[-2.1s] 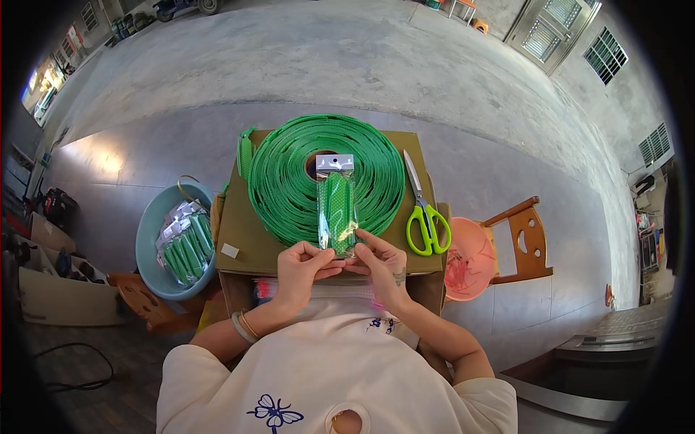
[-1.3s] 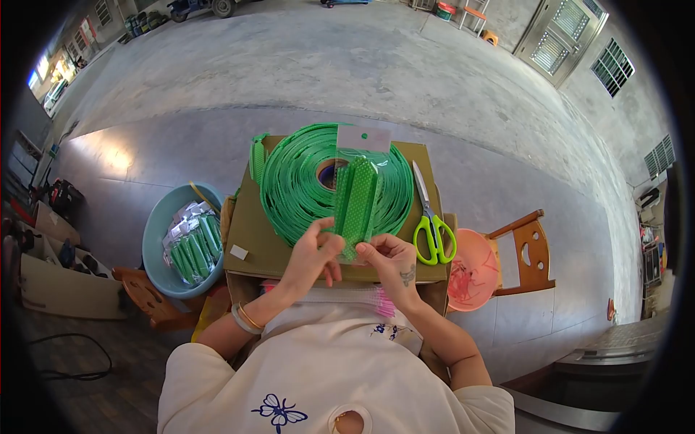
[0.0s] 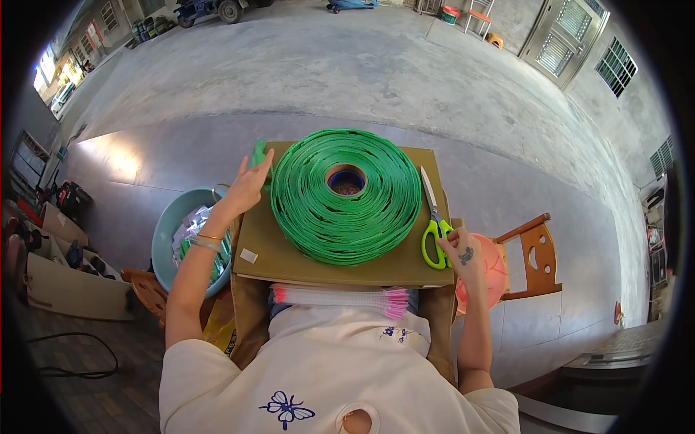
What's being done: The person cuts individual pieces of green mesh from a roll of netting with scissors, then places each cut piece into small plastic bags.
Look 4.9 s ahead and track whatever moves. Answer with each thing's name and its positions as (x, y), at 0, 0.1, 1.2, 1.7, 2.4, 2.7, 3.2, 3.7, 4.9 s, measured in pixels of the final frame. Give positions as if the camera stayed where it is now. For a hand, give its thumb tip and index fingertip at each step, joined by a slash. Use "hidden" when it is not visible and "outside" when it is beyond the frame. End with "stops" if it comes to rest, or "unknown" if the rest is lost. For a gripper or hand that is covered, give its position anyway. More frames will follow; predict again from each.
scissors with lime green handles: (437, 221) (437, 221) (437, 221) (437, 221) (441, 220) (475, 217) (398, 251) (386, 248) (445, 218)
strip of green dotted mesh: (258, 157) (255, 180) (248, 214) (253, 223) (269, 260) (250, 237) (228, 240) (223, 242) (181, 162)
left hand: (251, 187)/(272, 153) (245, 197)/(268, 177) (265, 262)/(258, 238) (293, 271)/(285, 264) (362, 285)/(355, 273) (370, 193)/(367, 202) (337, 188)/(341, 196) (343, 200)/(346, 205) (188, 110)/(197, 112)
right hand: (441, 241)/(452, 241) (440, 241)/(451, 241) (433, 244)/(452, 238) (433, 242)/(453, 236) (442, 237)/(452, 238) (473, 231)/(450, 243) (426, 273)/(395, 285) (406, 270)/(387, 283) (446, 239)/(456, 234)

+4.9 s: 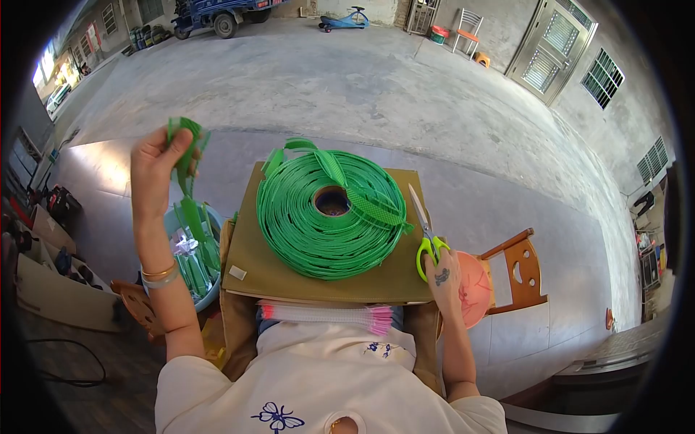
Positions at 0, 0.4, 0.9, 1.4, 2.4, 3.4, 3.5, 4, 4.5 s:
strip of green dotted mesh: (188, 184) (272, 140) (380, 170) (349, 204) (408, 161) (345, 161) (355, 160) (342, 172) (401, 161)
left hand: (186, 130)/(194, 132) (319, 78)/(337, 71) (377, 186)/(380, 173) (369, 193)/(379, 183) (301, 221)/(309, 219) (369, 137)/(369, 130) (362, 148)/(361, 138) (362, 141)/(364, 145) (336, 224)/(340, 205)
right hand: (429, 257)/(439, 252) (404, 209)/(403, 192) (475, 97)/(458, 101) (360, 174)/(339, 182) (514, 120)/(507, 106) (352, 154)/(330, 124) (333, 166)/(330, 134) (357, 197)/(305, 157) (436, 128)/(428, 124)

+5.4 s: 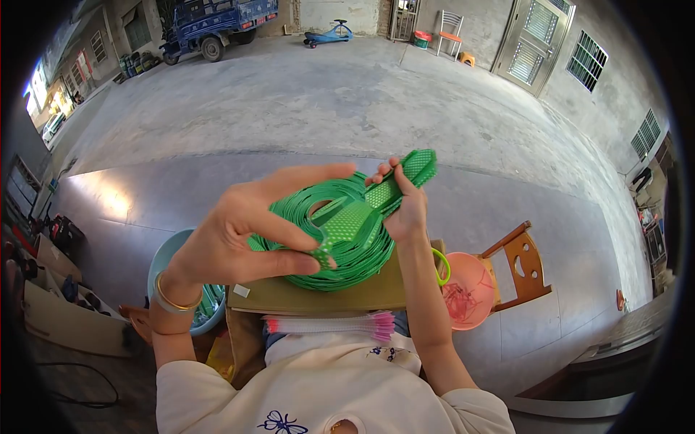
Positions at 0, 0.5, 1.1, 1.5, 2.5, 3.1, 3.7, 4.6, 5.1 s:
strip of green dotted mesh: (382, 193) (354, 215) (417, 205) (418, 210) (348, 239) (354, 241) (351, 246) (341, 263) (344, 241)
left hand: (320, 267)/(329, 253) (366, 167)/(370, 169) (317, 293)/(331, 284) (297, 273)/(307, 267) (362, 194)/(362, 184) (351, 198)/(358, 189) (343, 212)/(346, 201) (333, 234)/(328, 218) (334, 192)/(354, 163)
right hand: (402, 163)/(391, 159) (389, 182)/(330, 198) (441, 171)/(433, 158) (443, 179)/(437, 173) (361, 210)/(330, 204) (339, 257)/(326, 249) (337, 258)/(325, 255) (336, 254)/(322, 242) (338, 238)/(323, 246)

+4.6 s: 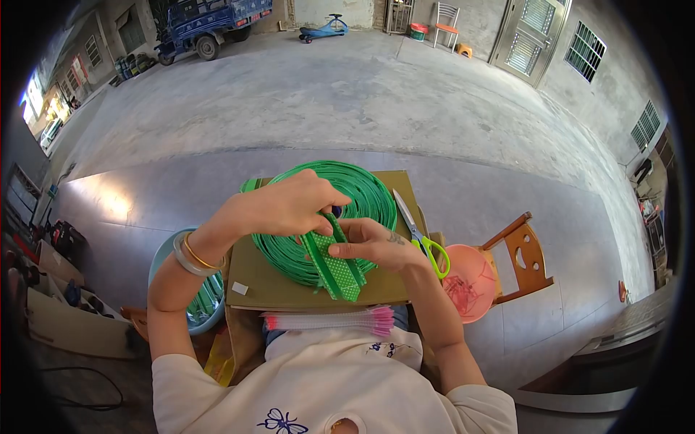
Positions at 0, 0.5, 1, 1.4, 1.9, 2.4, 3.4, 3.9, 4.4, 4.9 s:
strip of green dotted mesh: (336, 258) (338, 236) (364, 224) (368, 227) (380, 207) (388, 207) (335, 241) (388, 206) (382, 209) (349, 219)
left hand: (327, 229)/(321, 213) (326, 186)/(346, 156) (334, 257)/(351, 255) (340, 252)/(347, 246) (345, 239)/(343, 239) (348, 233)/(349, 230) (316, 209)/(319, 202) (323, 319)/(331, 312) (331, 314)/(326, 313) (320, 222)/(314, 187)
right hand: (330, 249)/(317, 238) (332, 234)/(317, 242) (372, 200)/(345, 199) (377, 200)/(344, 198) (379, 199)/(364, 194) (384, 202)/(368, 197) (331, 245)/(328, 255) (387, 205)/(375, 217) (382, 207)/(368, 220) (349, 219)/(338, 225)

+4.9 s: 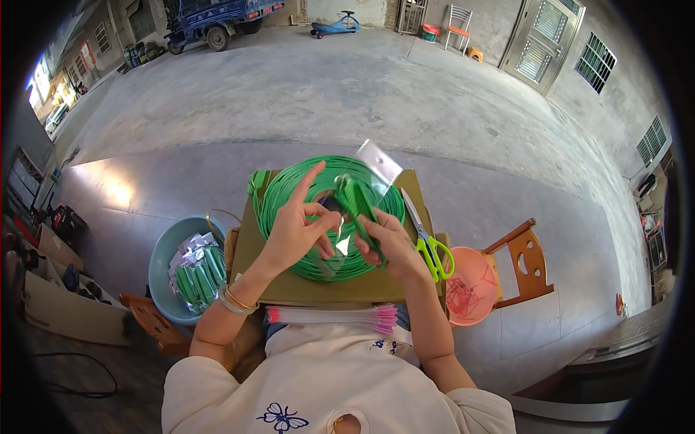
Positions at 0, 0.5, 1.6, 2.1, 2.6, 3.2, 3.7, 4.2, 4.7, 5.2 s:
strip of green dotted mesh: (361, 215) (371, 217) (342, 239) (346, 233) (327, 216) (321, 214) (306, 206) (305, 209) (303, 208) (292, 203)
clear plastic bag with white header: (362, 195) (345, 174) (345, 188) (338, 190) (305, 199) (303, 200) (296, 198) (296, 203) (294, 201) (289, 201)
left hand: (332, 216)/(327, 180) (313, 207)/(318, 190) (326, 237)/(350, 226) (325, 238)/(345, 232) (324, 234)/(336, 219) (328, 236)/(326, 203) (324, 232)/(309, 200) (324, 233)/(312, 206) (325, 233)/(308, 204) (320, 239)/(305, 199)
right hand: (361, 215)/(349, 220) (371, 212)/(356, 223) (335, 235)/(330, 249) (342, 237)/(331, 247) (345, 226)/(340, 223) (339, 236)/(336, 223) (328, 226)/(323, 215) (330, 234)/(323, 225) (324, 235)/(322, 216) (304, 233)/(309, 204)

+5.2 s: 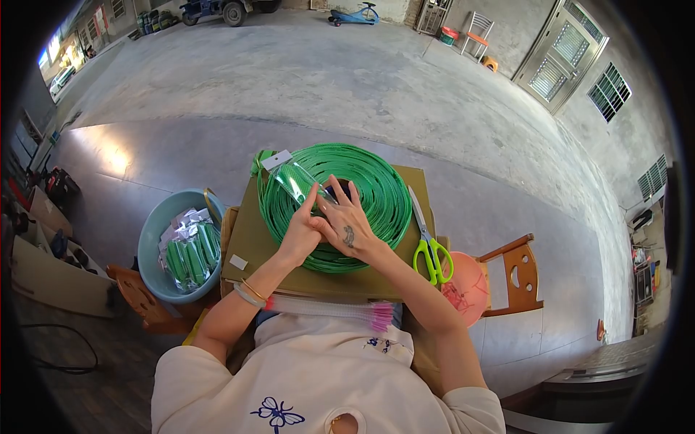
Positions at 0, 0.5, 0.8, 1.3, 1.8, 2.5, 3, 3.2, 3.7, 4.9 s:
strip of green dotted mesh: (301, 188) (296, 181) (326, 200) (352, 197) (349, 206) (345, 206) (346, 208) (344, 202) (341, 201) (343, 208)
clear plastic bag with white header: (298, 186) (294, 177) (326, 195) (352, 194) (349, 201) (344, 202) (347, 208) (345, 203) (341, 199) (344, 208)
left hand: (326, 228)/(314, 186) (299, 180)/(300, 172) (325, 199)/(326, 187) (352, 246)/(355, 254) (346, 246)/(352, 253) (347, 240)/(351, 247) (346, 246)/(350, 246) (341, 241)/(334, 217) (340, 241)/(346, 240) (343, 238)/(351, 239)
right hand: (312, 221)/(318, 191) (348, 240)/(347, 227) (337, 232)/(338, 229) (358, 225)/(364, 218) (352, 266)/(357, 258) (355, 265)/(361, 256) (474, 226)/(474, 229) (463, 263)/(464, 266) (430, 292)/(428, 293) (479, 255)/(472, 260)

